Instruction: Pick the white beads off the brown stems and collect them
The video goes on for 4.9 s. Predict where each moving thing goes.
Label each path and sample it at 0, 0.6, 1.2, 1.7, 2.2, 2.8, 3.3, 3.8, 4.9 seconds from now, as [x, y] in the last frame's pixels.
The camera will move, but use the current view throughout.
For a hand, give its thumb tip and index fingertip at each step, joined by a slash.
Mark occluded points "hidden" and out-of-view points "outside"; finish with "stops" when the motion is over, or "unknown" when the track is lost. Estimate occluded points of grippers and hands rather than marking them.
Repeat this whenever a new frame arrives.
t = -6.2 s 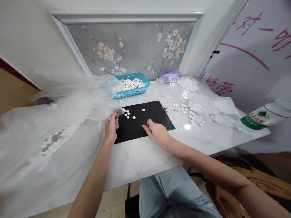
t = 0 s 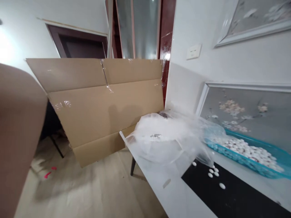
large translucent plastic bag: [166, 138] [166, 138] [164, 132] [161, 140] [161, 149] [162, 155] [160, 151] [162, 142] [170, 139]

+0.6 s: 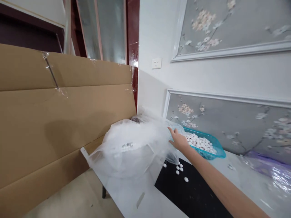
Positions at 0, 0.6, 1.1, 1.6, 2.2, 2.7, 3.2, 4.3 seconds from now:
large translucent plastic bag: [134, 145] [135, 145] [129, 157] [130, 168] [133, 176] [128, 174] [129, 163] [139, 154]
right hand: [171, 139]/[169, 130] [161, 122]/[161, 124] [135, 123]/[130, 122] [158, 142]/[155, 136] outside [186, 202]/[182, 193] [181, 188]/[181, 174] [181, 154]/[180, 152]

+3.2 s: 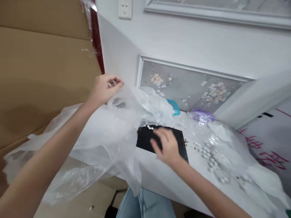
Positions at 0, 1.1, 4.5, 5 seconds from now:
large translucent plastic bag: [100, 136] [104, 131] hidden hidden
left hand: [122, 85]/[123, 86] [116, 69]/[111, 72] unknown
right hand: [151, 142]/[150, 133] [150, 120]/[149, 119] [158, 134]/[159, 135] [171, 135]/[173, 131]

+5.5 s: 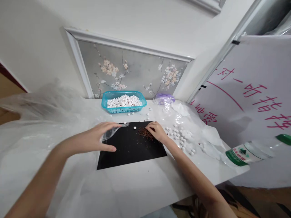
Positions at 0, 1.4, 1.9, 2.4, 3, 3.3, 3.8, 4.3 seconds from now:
large translucent plastic bag: [48, 148] [48, 148] [48, 148] [48, 148] outside [1, 211] [12, 177] [76, 148]
right hand: [147, 127]/[145, 130] [160, 125]/[157, 126] [153, 131]/[151, 131] [149, 133]/[146, 135] [150, 134]/[146, 135] [152, 131]/[148, 133] [150, 133]/[146, 135] [151, 132]/[147, 132]

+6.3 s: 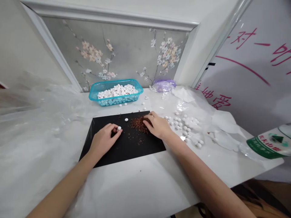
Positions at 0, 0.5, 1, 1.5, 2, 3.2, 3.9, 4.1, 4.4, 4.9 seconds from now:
white bead: [119, 128] [120, 132] [118, 137] stops
white bead: hidden hidden [112, 129] [104, 129] [113, 130] [122, 136] [125, 139] stops
left hand: [121, 131]/[118, 133] [121, 135]/[120, 135] [112, 131]/[116, 135] [106, 130]/[106, 135] [112, 130]/[118, 136] [121, 136]/[125, 145] [125, 138]/[124, 151] [125, 139]/[125, 151] [125, 140]/[125, 150] [127, 141]/[126, 149]
right hand: [145, 121]/[144, 118] [146, 122]/[142, 122] [149, 121]/[146, 121] [149, 114]/[149, 116] [139, 121]/[139, 118] [133, 129]/[132, 129] [127, 137]/[130, 138] [128, 137]/[131, 139] stops

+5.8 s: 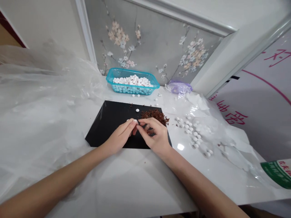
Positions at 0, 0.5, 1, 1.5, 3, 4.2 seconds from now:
white bead: [135, 121] [129, 116] [124, 112] [125, 119] [137, 122] [123, 117]
left hand: [135, 121]/[134, 133] [136, 123]/[135, 135] [126, 115]/[124, 119] [125, 119]/[126, 117] [139, 124]/[138, 122] [129, 117]/[128, 118]
right hand: [140, 127]/[138, 124] [139, 128]/[138, 126] [155, 118]/[155, 114] [158, 118]/[155, 119] [140, 123]/[141, 125] [156, 121]/[156, 120]

